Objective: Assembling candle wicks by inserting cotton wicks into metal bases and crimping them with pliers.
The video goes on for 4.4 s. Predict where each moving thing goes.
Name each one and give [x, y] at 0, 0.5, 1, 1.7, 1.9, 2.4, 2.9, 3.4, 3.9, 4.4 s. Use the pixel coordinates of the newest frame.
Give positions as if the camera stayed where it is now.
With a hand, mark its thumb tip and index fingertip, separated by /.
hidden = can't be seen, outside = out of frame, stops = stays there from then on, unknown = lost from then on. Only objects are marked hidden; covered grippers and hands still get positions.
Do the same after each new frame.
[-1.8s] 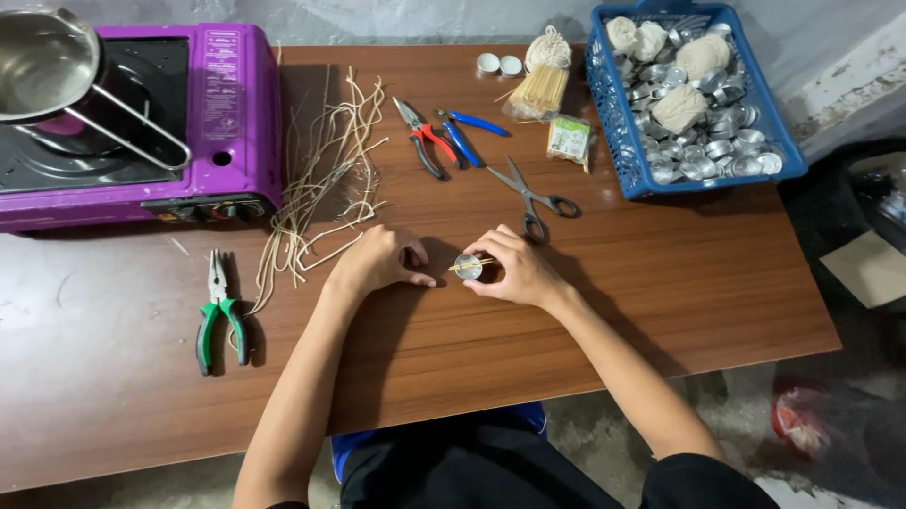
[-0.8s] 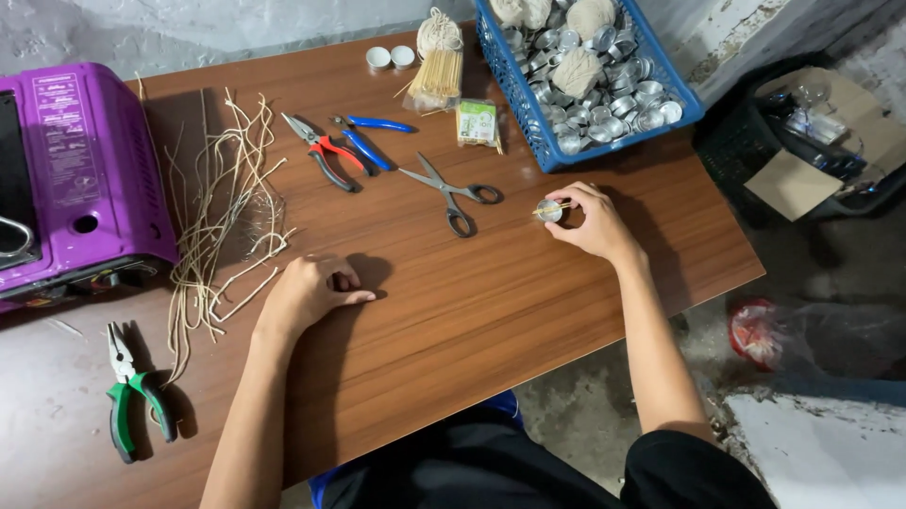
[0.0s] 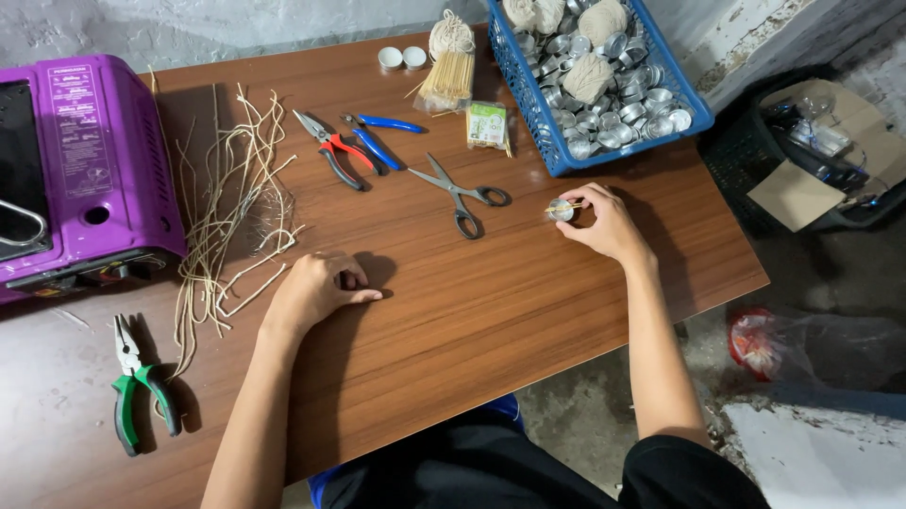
empty metal tealight cup: hidden hidden hidden [575, 112] [552, 121] [400, 262] [389, 264] stops
left hand: [378, 299]/[362, 282] [377, 299]/[363, 283] [378, 298]/[363, 282] [378, 292]/[361, 284] [378, 289]/[360, 283] [382, 291]/[367, 259] [345, 288]/[307, 306] [270, 268]/[261, 257] [260, 261]/[238, 259] [249, 261]/[234, 259]
right hand: [561, 228]/[564, 199] [562, 235]/[581, 189] [588, 149]/[587, 131] [580, 127]/[581, 120] [554, 140]/[553, 131] [406, 279]/[391, 231] [401, 281]/[390, 239] stops

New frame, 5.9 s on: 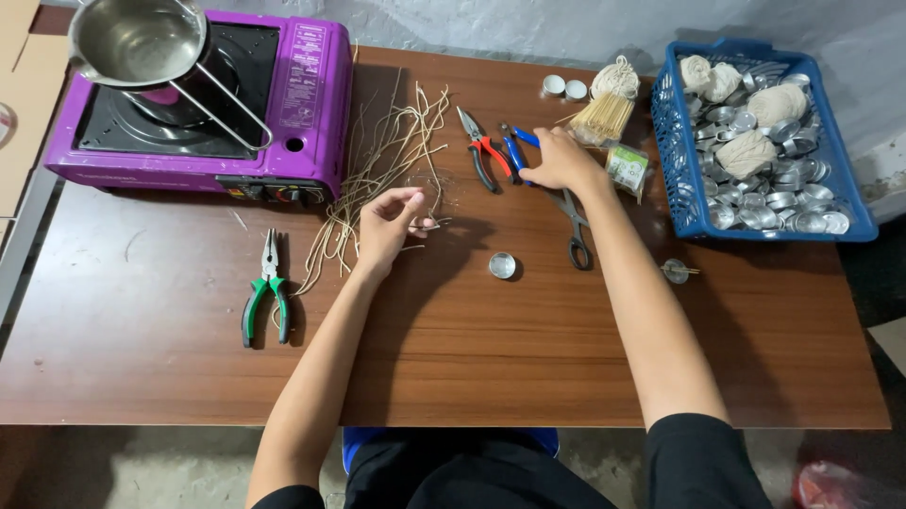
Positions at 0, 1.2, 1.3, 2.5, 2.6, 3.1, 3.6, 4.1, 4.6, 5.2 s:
blue-handled wire cutters: [518, 144] [474, 223] [476, 223] [473, 220] [474, 220] [471, 215] [475, 197] [553, 151] [526, 140] [527, 145]
left hand: [421, 195]/[421, 190] [436, 206]/[437, 199] [436, 205]/[437, 198] [436, 204]/[434, 196] [435, 204]/[435, 196] [435, 203]/[435, 197] [430, 199]/[430, 194] [413, 189]/[413, 187] [411, 190]/[408, 187] [418, 196]/[417, 189]
right hand: [517, 177]/[535, 134] [475, 210]/[456, 231] [475, 209]/[459, 232] [470, 207]/[465, 232] [470, 207]/[465, 232] [472, 204]/[466, 227] [486, 190]/[446, 197] [540, 162]/[554, 143] [516, 156]/[545, 140] [503, 263]/[501, 224]

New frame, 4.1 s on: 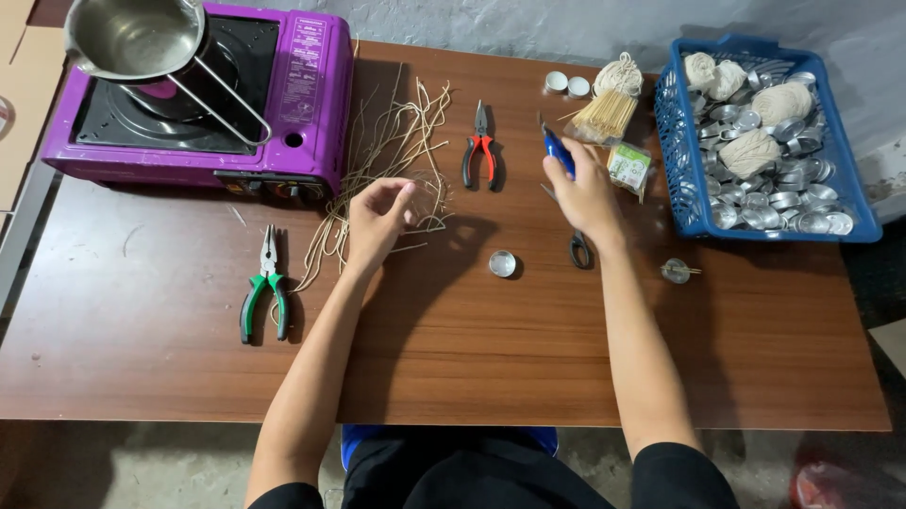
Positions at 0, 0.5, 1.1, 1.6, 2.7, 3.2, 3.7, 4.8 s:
empty metal tealight cup: [501, 264] [501, 264] [501, 264] [510, 263] [518, 271] stops
blue-handled wire cutters: [556, 148] [529, 138] stops
short piece of thin wire: [415, 184] [414, 183] [422, 186] [481, 249] hidden hidden hidden hidden
pair of wooden toothpicks: [641, 191] [641, 191] [641, 191] [641, 191] [641, 191] [641, 191] [645, 194] [497, 247]
left hand: [414, 186]/[414, 184] [412, 187]/[410, 183] [419, 193]/[419, 186] [475, 266]/[470, 259] [391, 260]/[385, 257] [396, 249]/[375, 245] [396, 253]/[372, 249] [500, 247]/[498, 232]
right hand: [543, 159]/[558, 141] [518, 154]/[548, 137] [505, 262]/[503, 222] [503, 288]/[505, 249] [606, 221]/[608, 217] [633, 204]/[641, 207] [646, 207]/[647, 213] [497, 275]/[500, 276]

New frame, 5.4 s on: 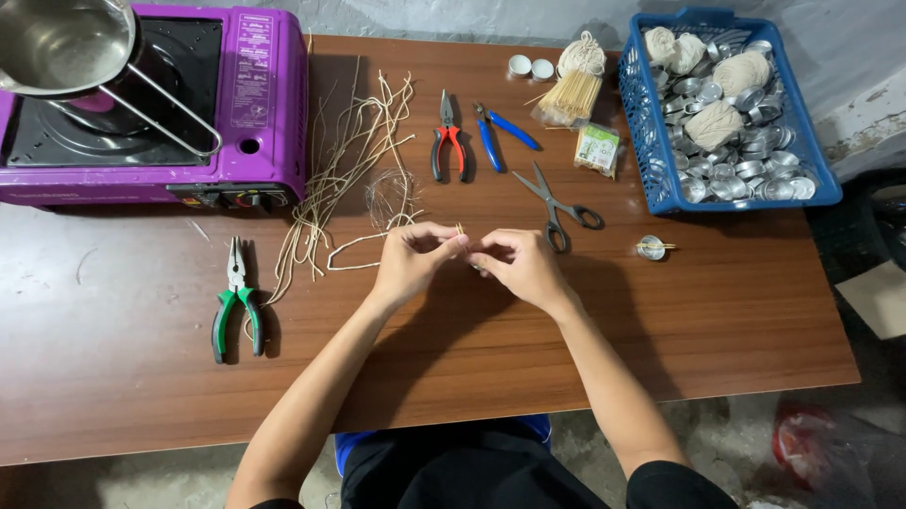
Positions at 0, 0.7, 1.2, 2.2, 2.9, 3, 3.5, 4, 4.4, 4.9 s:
short piece of thin wire: hidden hidden [466, 243] [485, 257] [487, 262] hidden hidden hidden hidden hidden
pair of wooden toothpicks: [462, 238] [442, 229] [443, 230] [459, 250] [460, 255] [461, 253] [473, 237] [471, 235] [471, 234] [479, 232]
left hand: [472, 240]/[466, 226] [448, 226]/[441, 210] [451, 227]/[445, 210] [468, 250]/[464, 230] [474, 252]/[443, 238] [472, 250]/[452, 227] [480, 242]/[477, 224] [472, 244]/[479, 234] [468, 243]/[471, 238] [466, 251]/[474, 242]
right hand: [471, 259]/[472, 254] [489, 242]/[480, 234] [467, 247]/[469, 240] [469, 237]/[466, 221] [469, 239]/[469, 217] [468, 236]/[469, 214] [471, 232]/[476, 212] [473, 228]/[477, 211] [477, 233]/[474, 212] [470, 242]/[475, 211]

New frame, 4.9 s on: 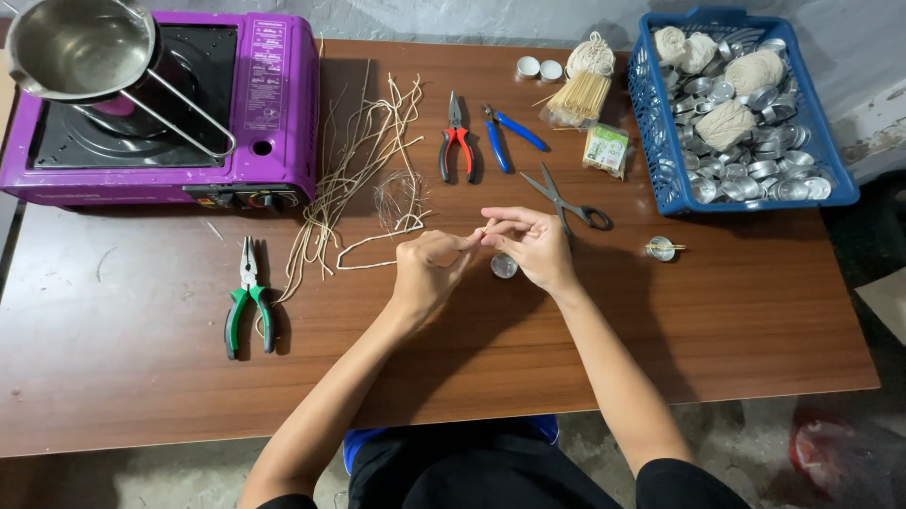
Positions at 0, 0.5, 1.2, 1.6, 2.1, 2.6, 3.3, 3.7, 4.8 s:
short piece of thin wire: hidden hidden [463, 244] [463, 241] [460, 237] [475, 248] [494, 263] hidden hidden
left hand: [472, 250]/[481, 241] [473, 249]/[473, 253] [472, 254]/[447, 252] [477, 250]/[447, 255] [476, 247]/[442, 260] [479, 242]/[472, 234] [462, 227]/[470, 225] [465, 234]/[465, 225] [463, 239]/[464, 236]
right hand: [477, 241]/[481, 210] [484, 247]/[482, 220] [483, 243]/[476, 239] [481, 240]/[477, 241] [475, 233]/[477, 237] [489, 224]/[489, 232] [494, 226]/[489, 227] [498, 223]/[493, 220] [488, 234]/[487, 235]

